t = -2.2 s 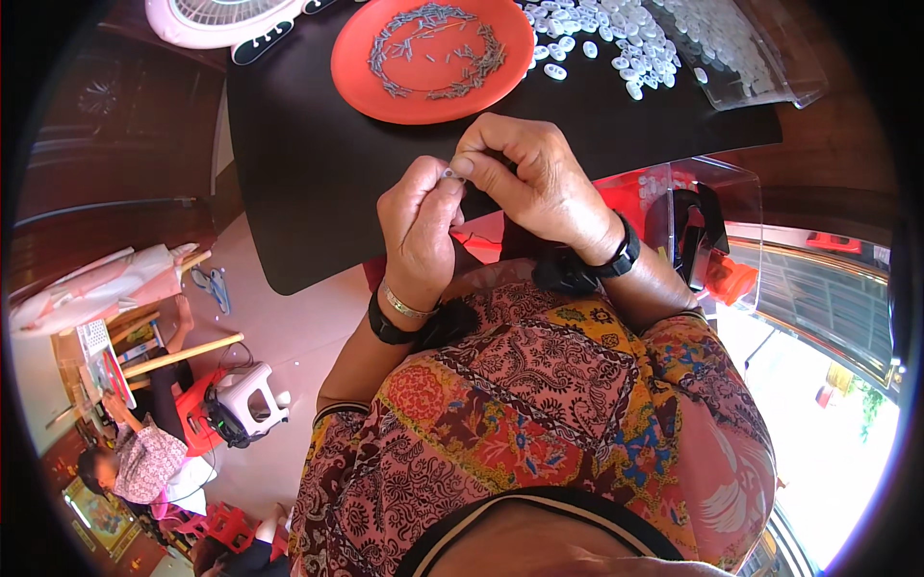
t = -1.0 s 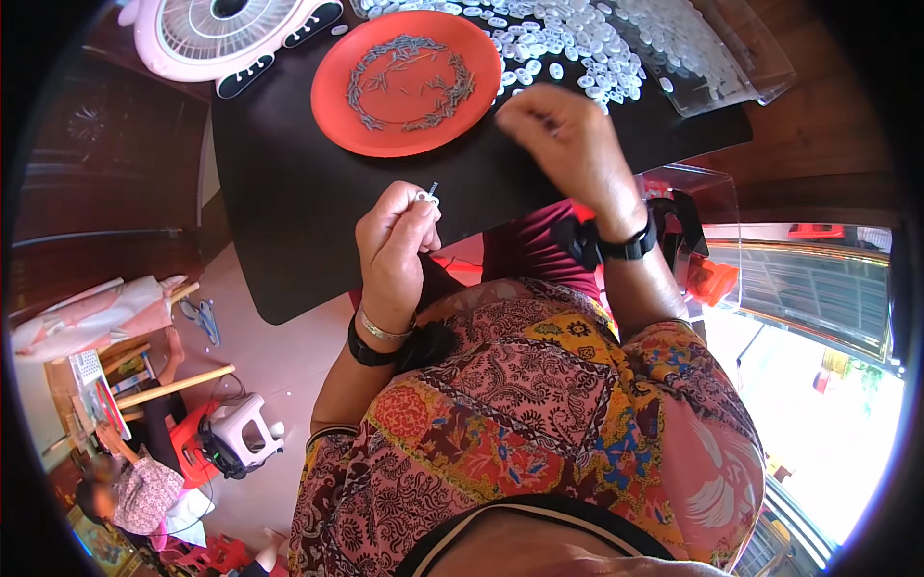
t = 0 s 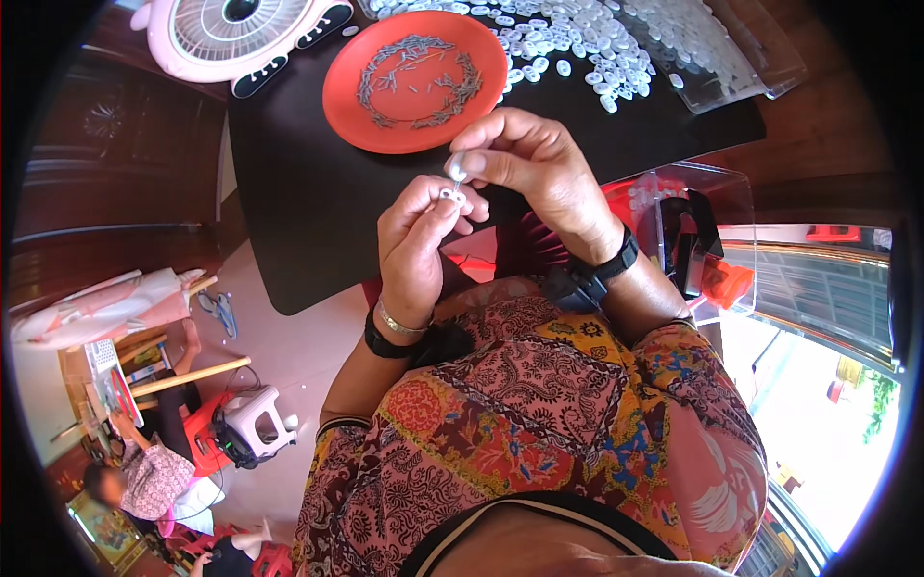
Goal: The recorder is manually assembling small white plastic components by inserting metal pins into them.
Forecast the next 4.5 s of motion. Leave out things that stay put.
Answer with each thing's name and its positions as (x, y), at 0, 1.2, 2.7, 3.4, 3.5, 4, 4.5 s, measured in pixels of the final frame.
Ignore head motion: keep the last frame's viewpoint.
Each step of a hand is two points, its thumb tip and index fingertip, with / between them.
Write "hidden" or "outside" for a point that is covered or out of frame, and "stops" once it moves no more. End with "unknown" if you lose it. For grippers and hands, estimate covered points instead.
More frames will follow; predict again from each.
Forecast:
white oval plastic shell: (458, 167) (442, 164) (443, 186) (454, 192) (453, 198) (446, 196) (438, 194)
left hand: (447, 195)/(464, 208) (436, 198)/(443, 211) (425, 187)/(451, 203) (428, 187)/(451, 202) (430, 190)/(452, 208) (422, 195)/(446, 212) (414, 193)/(435, 212)
right hand: (474, 155)/(461, 144) (460, 155)/(456, 151) (453, 211)/(443, 178) (456, 213)/(445, 182) (456, 216)/(444, 189) (446, 222)/(437, 199) (450, 219)/(426, 178)

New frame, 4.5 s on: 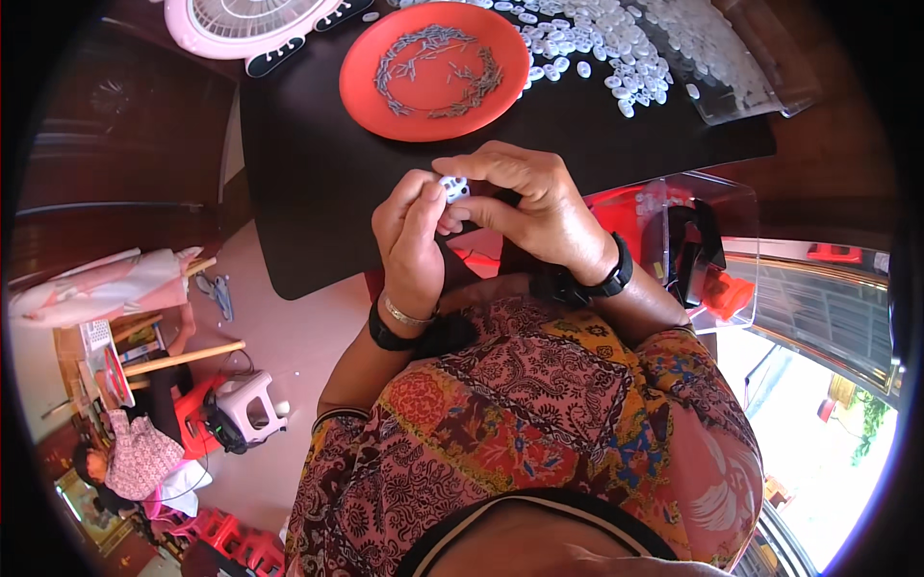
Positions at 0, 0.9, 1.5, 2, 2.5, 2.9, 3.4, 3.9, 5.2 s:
right hand: (463, 211)/(442, 168) (455, 202)/(444, 167) (461, 205)/(444, 174) (462, 212)/(444, 182) (465, 215)/(445, 182) (466, 213)/(447, 181) (461, 224)/(444, 178) (461, 225)/(458, 186) (463, 206)/(455, 196)

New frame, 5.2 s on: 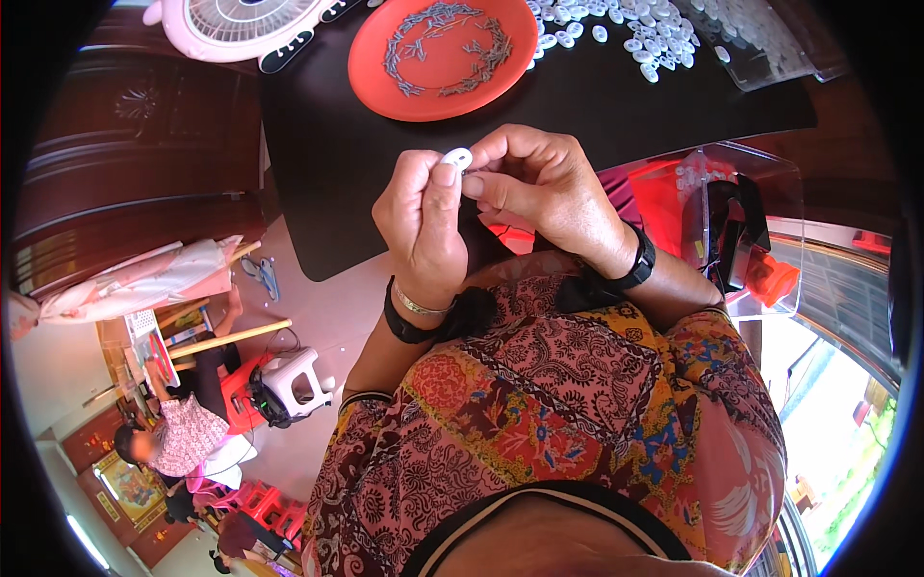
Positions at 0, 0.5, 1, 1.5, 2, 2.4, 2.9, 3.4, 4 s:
small white plastic insert: hidden (466, 179) (439, 74) outside (421, 13) (426, 23) (431, 37) (415, 27) (416, 38)
white oval plastic shell: (456, 159) (423, 146) (392, 112) (482, 64) stops
left hand: (442, 165)/(454, 174) (408, 154)/(426, 162) (368, 119)/(393, 137) (375, 14)/(401, 33) (397, 37)/(408, 54) (398, 38)/(410, 52) (385, 33)/(397, 45) (392, 35)/(402, 50) (396, 40)/(407, 58)
right hand: (474, 185)/(466, 175) (473, 189)/(474, 187) (458, 15)/(462, 8) outside/(425, 4) (424, 41)/(411, 35) (426, 31)/(405, 27) (426, 28)/(418, 25) (427, 29)/(411, 23) (430, 40)/(411, 30)

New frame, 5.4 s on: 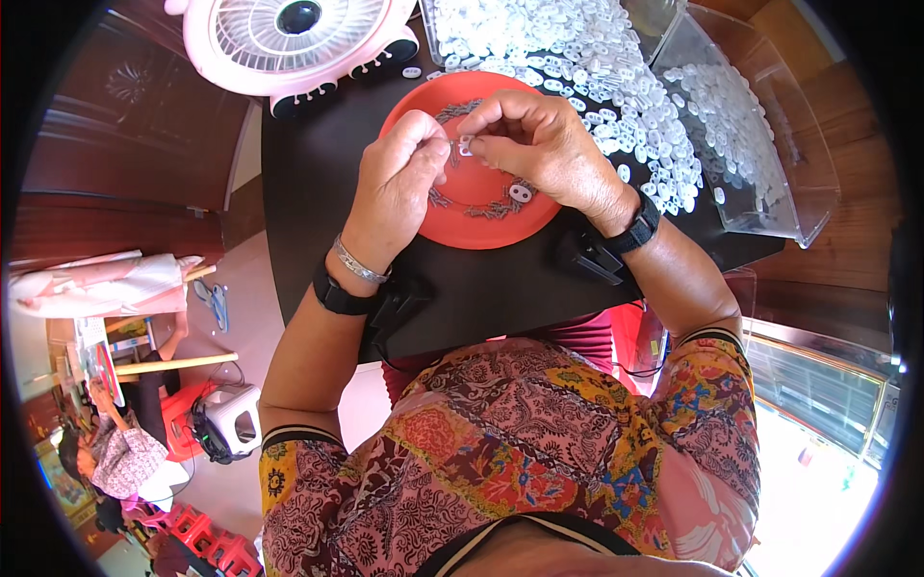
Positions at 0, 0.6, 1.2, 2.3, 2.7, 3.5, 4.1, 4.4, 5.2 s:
small white plastic insert: (465, 146) (463, 151) (460, 148) (462, 133) (453, 136) (429, 133) (431, 137) (448, 144) (464, 155)
left hand: (443, 144)/(443, 155) (447, 148)/(446, 156) (448, 145)/(445, 155) (458, 146)/(463, 166) (450, 139)/(458, 157) (427, 137)/(430, 150) (425, 137)/(433, 152) (444, 143)/(447, 159) (459, 155)/(459, 175)
right hand: (478, 150)/(463, 138) (477, 155)/(462, 142) (472, 150)/(460, 139) (474, 134)/(461, 122) (472, 143)/(465, 135) (482, 209)/(481, 204) (485, 196)/(471, 187) (482, 127)/(470, 126) (473, 130)/(472, 153)

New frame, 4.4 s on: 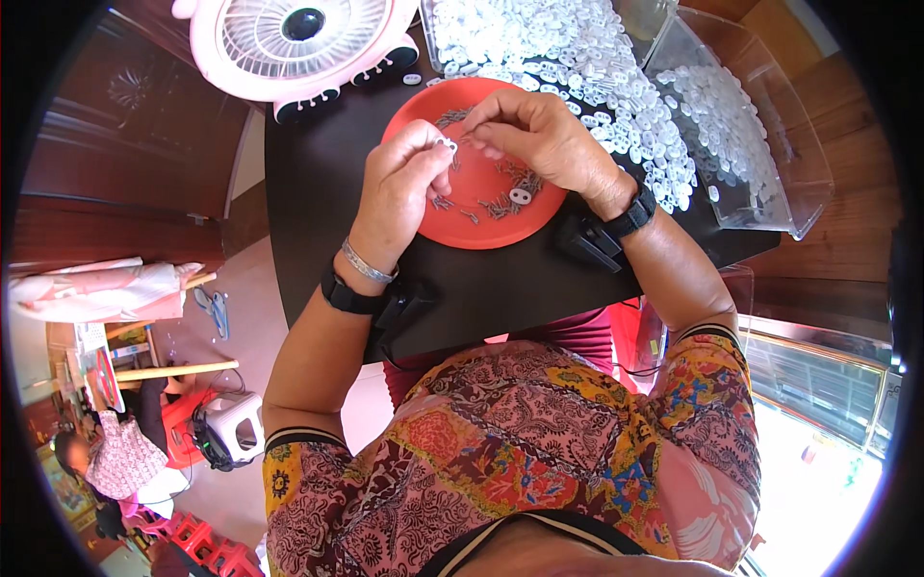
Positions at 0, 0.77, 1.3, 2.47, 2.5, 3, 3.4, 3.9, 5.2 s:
small white plastic insert: (449, 147) (465, 158) (466, 159) (465, 159) (465, 159) (467, 160) (463, 158) (463, 158) (448, 148)
white oval plastic shell: (520, 196) (520, 196) (520, 196) (520, 196) (520, 196) (520, 196) (520, 196) (520, 196) (504, 176)
left hand: (445, 146)/(448, 162) (460, 157)/(460, 178) (461, 163)/(462, 174) (462, 161)/(459, 180) (462, 161)/(459, 180) (463, 161)/(460, 178) (459, 158)/(456, 174) (457, 159)/(453, 178) (443, 149)/(443, 166)
right hand: (482, 131)/(469, 130) (473, 133)/(472, 155) (469, 138)/(469, 155) (468, 144)/(469, 157) (468, 143)/(469, 156) (467, 148)/(467, 158) (468, 144)/(473, 159) (471, 149)/(464, 153) (510, 187)/(508, 173)

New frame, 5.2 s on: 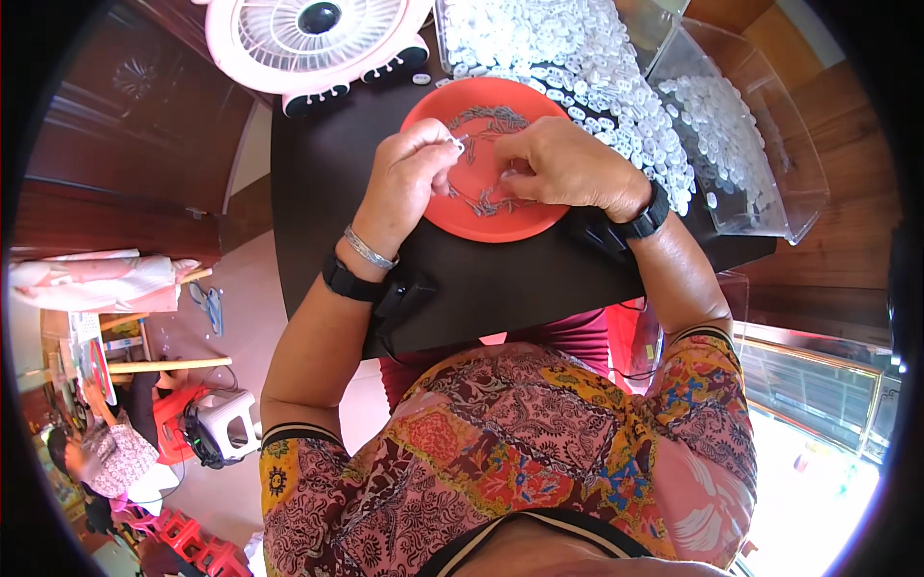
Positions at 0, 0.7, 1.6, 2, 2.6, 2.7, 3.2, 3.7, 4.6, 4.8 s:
small white plastic insert: (456, 146) (457, 140) (465, 146) (469, 151) (464, 147) (467, 148) (472, 151) (470, 152) (471, 155) (473, 159)
white oval plastic shell: (510, 176) (476, 135) (477, 126) (478, 141) (480, 127) (481, 129) (481, 134) (471, 141) (470, 146) (472, 149)
left hand: (452, 147)/(450, 164) (454, 143)/(461, 158) (462, 150)/(467, 165) (461, 151)/(472, 165) (461, 149)/(464, 165) (462, 151)/(466, 166) (465, 154)/(469, 171) (464, 156)/(466, 172) (458, 147)/(473, 159) (455, 148)/(472, 159)
right hand: (514, 187)/(512, 173) (489, 139)/(472, 126) (491, 121)/(478, 115) (481, 143)/(467, 137) (493, 124)/(477, 113) (492, 125)/(476, 114) (493, 131)/(473, 119) (481, 148)/(464, 134) (476, 175)/(458, 138) (472, 175)/(456, 136)

